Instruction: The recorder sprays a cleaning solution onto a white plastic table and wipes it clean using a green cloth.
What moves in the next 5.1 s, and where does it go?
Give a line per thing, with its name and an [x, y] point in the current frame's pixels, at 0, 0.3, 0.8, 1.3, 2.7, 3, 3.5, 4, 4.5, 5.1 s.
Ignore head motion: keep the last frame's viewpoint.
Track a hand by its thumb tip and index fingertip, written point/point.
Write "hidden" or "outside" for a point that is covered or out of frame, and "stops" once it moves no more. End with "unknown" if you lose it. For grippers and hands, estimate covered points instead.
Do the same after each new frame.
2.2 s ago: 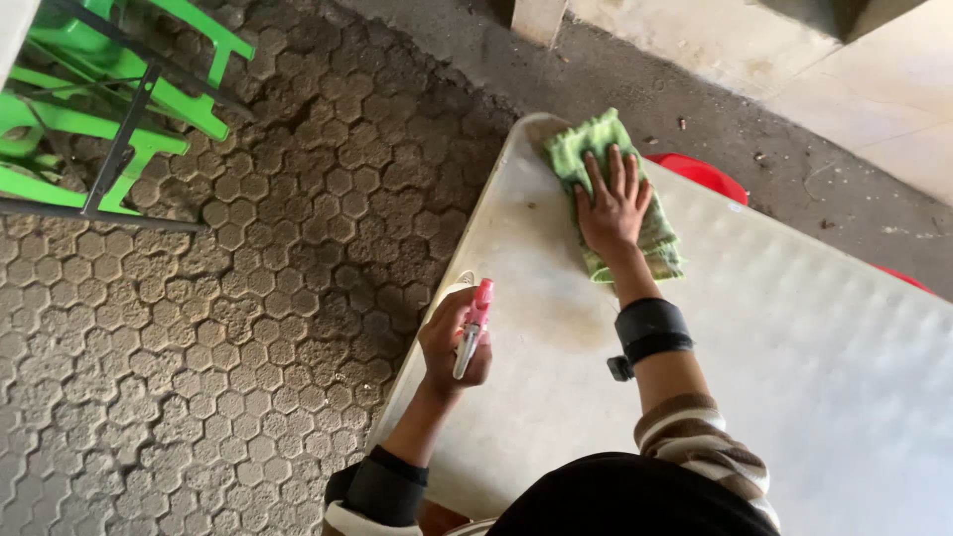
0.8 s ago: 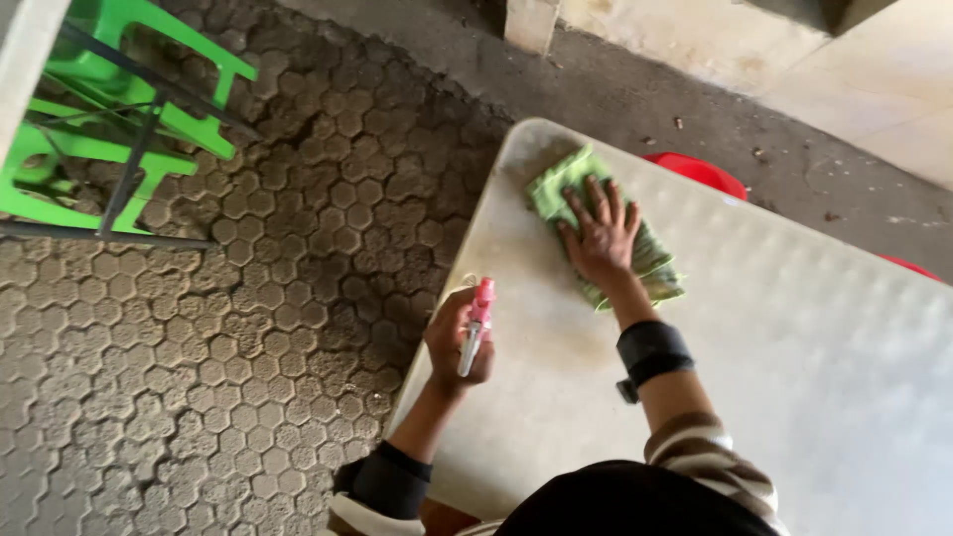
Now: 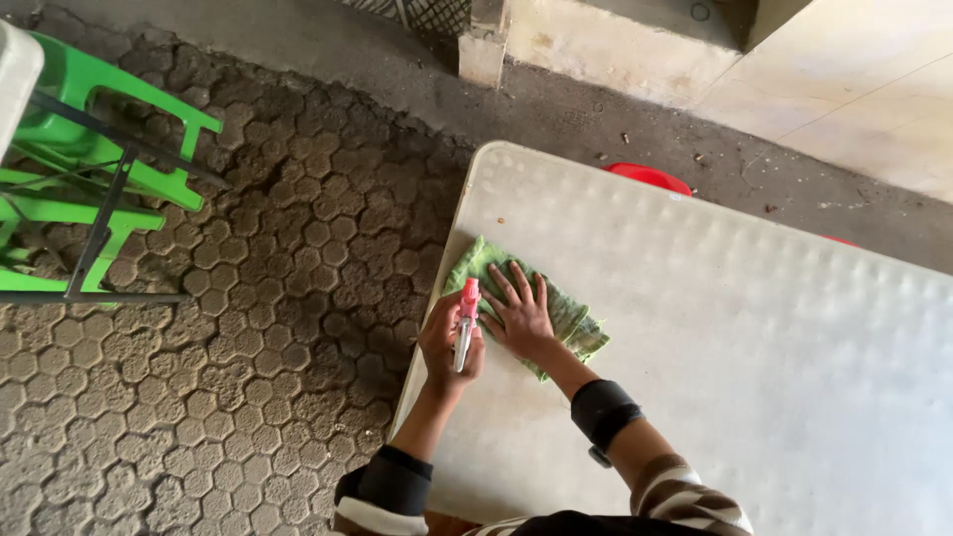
green cloth: [524, 305] [531, 240] [540, 215] [571, 335] [604, 338] [641, 250] [611, 293] [573, 403] [591, 264] [550, 402]
white spray bottle with pink nozzle: [466, 322] [474, 328] [483, 317] [464, 320] [445, 309] [446, 306] [439, 297] [431, 296] [427, 315] [438, 309]
left hand: [469, 323]/[467, 294] [477, 326]/[475, 296] [478, 315]/[482, 285] [465, 324]/[467, 287] [440, 311]/[449, 280] [444, 310]/[452, 299] [436, 298]/[442, 271] [433, 295]/[437, 292] [427, 312]/[431, 294] [439, 308]/[440, 285]
right hand: [482, 316]/[479, 284] [489, 247]/[487, 211] [503, 219]/[503, 185] [529, 342]/[523, 309] [562, 345]/[562, 312] [604, 251]/[611, 216] [572, 300]/[576, 266] [532, 422]/[520, 386] [554, 261]/[556, 229] [512, 427]/[498, 393]

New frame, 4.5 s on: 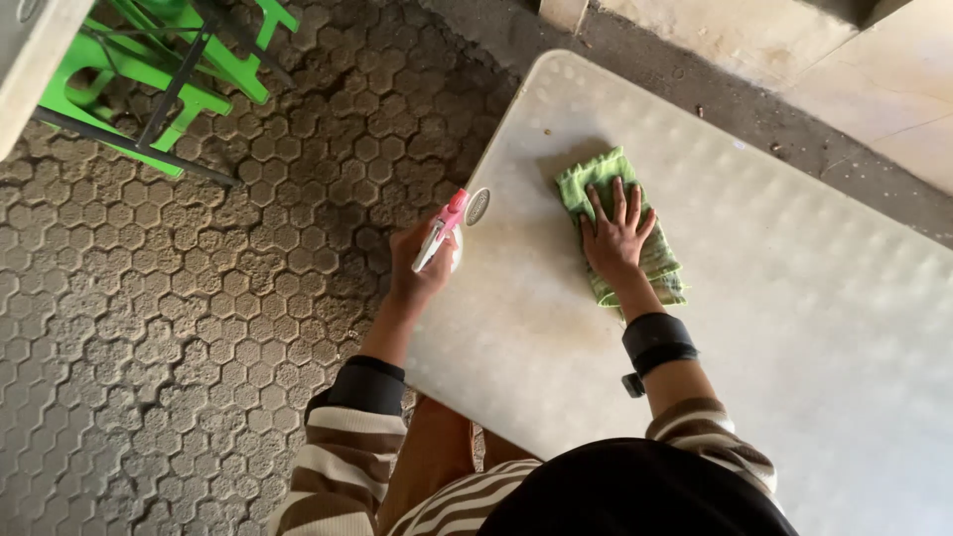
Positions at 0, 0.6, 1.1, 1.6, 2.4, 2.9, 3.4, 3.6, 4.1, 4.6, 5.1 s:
green cloth: [619, 228] [550, 356] [597, 304] [502, 376] [513, 329] [559, 403] [614, 328] [569, 336] [620, 413] [632, 333] [627, 428]
white spray bottle with pink nozzle: [442, 234] [454, 229] [457, 231] [456, 225] [458, 223] [460, 228] [462, 234] [467, 235] [476, 243] [483, 232] [515, 233]
left hand: [443, 231]/[450, 212] [456, 229]/[461, 204] [456, 236]/[460, 207] [453, 231]/[459, 204] [456, 227]/[463, 201] [462, 227]/[467, 201] [463, 233]/[476, 213] [465, 239]/[480, 217] [475, 247]/[493, 217] [482, 239]/[497, 223] [510, 240]/[529, 206]
right hand: [581, 219]/[590, 185] [507, 375]/[499, 337] [562, 291]/[570, 259] [455, 382]/[452, 348] [470, 334]/[474, 297] [508, 402]/[516, 367] [575, 312]/[588, 281] [519, 330]/[531, 296] [570, 408]/[577, 375] [586, 323]/[597, 290] [571, 431]/[578, 393]

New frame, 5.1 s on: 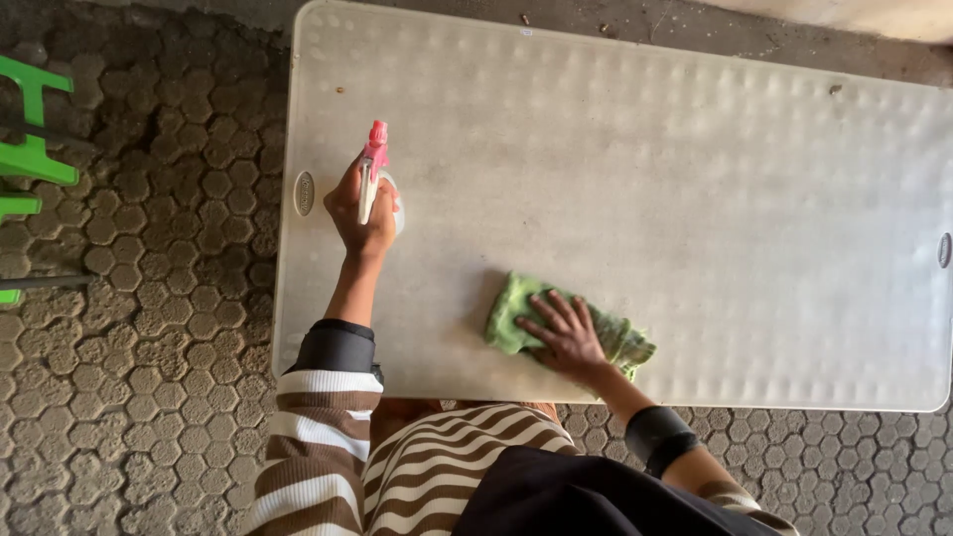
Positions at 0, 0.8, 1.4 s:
green cloth: [569, 328] [494, 261] [512, 288]
white spray bottle with pink nozzle: [377, 179] [377, 189] [369, 252]
left hand: [375, 187]/[378, 147] [378, 194]/[375, 162] [372, 246]/[368, 222]
right hand: [524, 354]/[515, 317] [455, 285]/[441, 250] [487, 290]/[464, 267]

